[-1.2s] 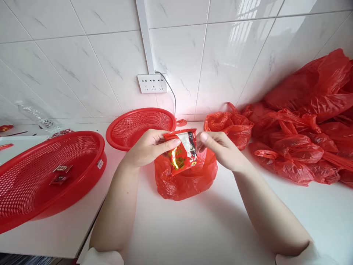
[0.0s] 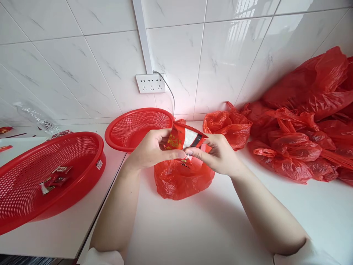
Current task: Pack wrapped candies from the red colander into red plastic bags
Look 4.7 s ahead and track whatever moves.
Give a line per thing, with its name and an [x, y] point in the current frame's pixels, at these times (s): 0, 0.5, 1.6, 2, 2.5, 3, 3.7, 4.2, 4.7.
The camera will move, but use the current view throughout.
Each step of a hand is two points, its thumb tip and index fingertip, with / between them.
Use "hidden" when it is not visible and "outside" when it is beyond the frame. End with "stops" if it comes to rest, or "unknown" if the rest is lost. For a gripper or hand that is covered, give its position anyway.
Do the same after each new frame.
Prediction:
red and gold snack packet: [184, 139] [192, 122] [200, 146] [212, 174] [196, 185] [183, 194] hidden hidden hidden
red plastic bag: [184, 177] [184, 177] [186, 171] [193, 177] [193, 179] [195, 179] [172, 172] [187, 158] [184, 194]
left hand: [186, 150]/[181, 148] [192, 140]/[193, 141] [176, 150]/[168, 152] [171, 158]/[162, 162] [157, 181]/[168, 157] [177, 181]/[189, 151] [133, 138]/[137, 139] [107, 109]/[112, 116] [203, 167]/[203, 160]
right hand: [186, 154]/[192, 158] [192, 136]/[190, 136] [204, 141]/[200, 142] [222, 165]/[223, 172] unknown

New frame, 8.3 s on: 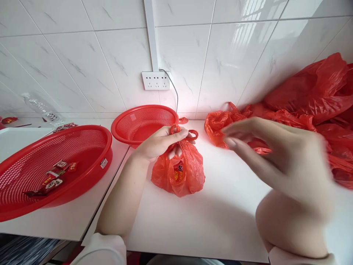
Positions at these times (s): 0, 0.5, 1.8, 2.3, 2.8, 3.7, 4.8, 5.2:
red plastic bag: [179, 168] [177, 161] [181, 163] [185, 163] [182, 162] [186, 159] [192, 146] [192, 149]
left hand: [190, 131]/[194, 140] [184, 123]/[184, 133] [207, 157]/[184, 154] [211, 150]/[202, 157] [208, 141]/[196, 152] [193, 133]/[200, 132] [157, 131]/[162, 119] [166, 134]/[170, 124]
right hand: [228, 148]/[227, 141] [244, 125]/[212, 141] [240, 128]/[229, 148] [246, 129]/[234, 149] [229, 131]/[222, 145] [199, 154]/[202, 151] [226, 131]/[223, 134] [219, 136]/[213, 127]

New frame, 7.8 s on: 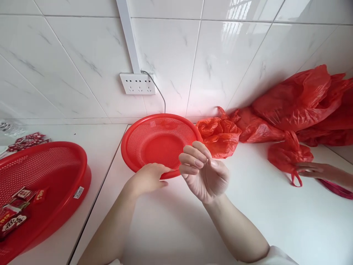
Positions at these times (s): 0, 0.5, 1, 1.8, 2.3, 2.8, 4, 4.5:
red plastic colander: [162, 145] [159, 145] [159, 145] [163, 146] [156, 141] outside [1, 224] [1, 224]
red plastic colander: [34, 197] [34, 197] [34, 197] [34, 197] [7, 214] hidden [134, 141] [134, 146]
red plastic bag: [219, 136] [219, 136] [219, 136] [219, 136] [219, 136] [219, 136] [219, 136] [208, 149]
left hand: [173, 181]/[171, 180] [174, 162]/[183, 153] [173, 161]/[180, 153] [124, 148]/[129, 148] [89, 189]/[89, 184] unknown
right hand: [211, 159]/[208, 161] [179, 158]/[181, 156] [177, 159]/[181, 160] [170, 177]/[166, 181] [178, 170]/[172, 175] [73, 257]/[59, 262] [182, 138]/[175, 130] [210, 143]/[211, 143]

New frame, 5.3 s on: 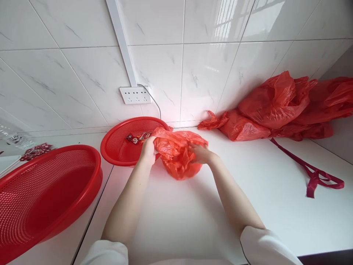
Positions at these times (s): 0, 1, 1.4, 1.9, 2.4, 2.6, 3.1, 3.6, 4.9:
red plastic colander: [132, 141] [132, 141] [132, 141] [132, 141] [132, 141] [132, 141] [132, 141] [132, 141] [149, 135]
red plastic bag: [179, 153] [167, 152] [160, 148] [155, 181] [166, 182] [168, 185] [163, 187] [169, 191] [170, 185]
left hand: [158, 135]/[161, 135] [160, 150]/[157, 156] [148, 146]/[139, 156] [114, 188]/[113, 163] [153, 185]/[151, 179] [151, 195]/[155, 183] [145, 198]/[156, 176] [136, 160]/[148, 167] [155, 177]/[159, 176]
right hand: [191, 160]/[187, 150] [182, 155]/[180, 155] [215, 150]/[210, 146] [180, 182]/[180, 180] [183, 182]/[183, 183] [179, 181]/[176, 183] [183, 193]/[174, 167] [179, 174]/[174, 171] [178, 154]/[175, 155]

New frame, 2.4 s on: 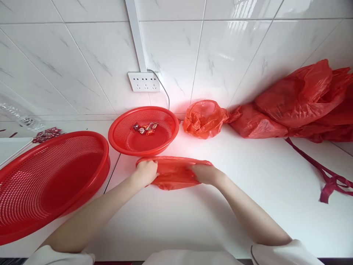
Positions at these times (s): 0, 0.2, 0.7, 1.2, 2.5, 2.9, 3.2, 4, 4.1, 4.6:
red plastic colander: [143, 131] [143, 131] [143, 131] [143, 131] [161, 124] [163, 127] [159, 125] [159, 126] [159, 126] [164, 126]
red plastic bag: [174, 173] [175, 176] [170, 178] [178, 183] [182, 178] stops
left hand: [159, 175]/[158, 169] [157, 184]/[161, 174] [152, 187]/[163, 166] [143, 150]/[155, 157] [162, 168]/[166, 166] stops
right hand: [190, 174]/[189, 175] [187, 173]/[184, 175] [189, 185]/[181, 159] [187, 167]/[182, 163] [188, 147]/[184, 147] [183, 163]/[177, 159] [183, 149]/[179, 147] [184, 148]/[181, 143] [187, 146]/[181, 142] [185, 148]/[183, 138]

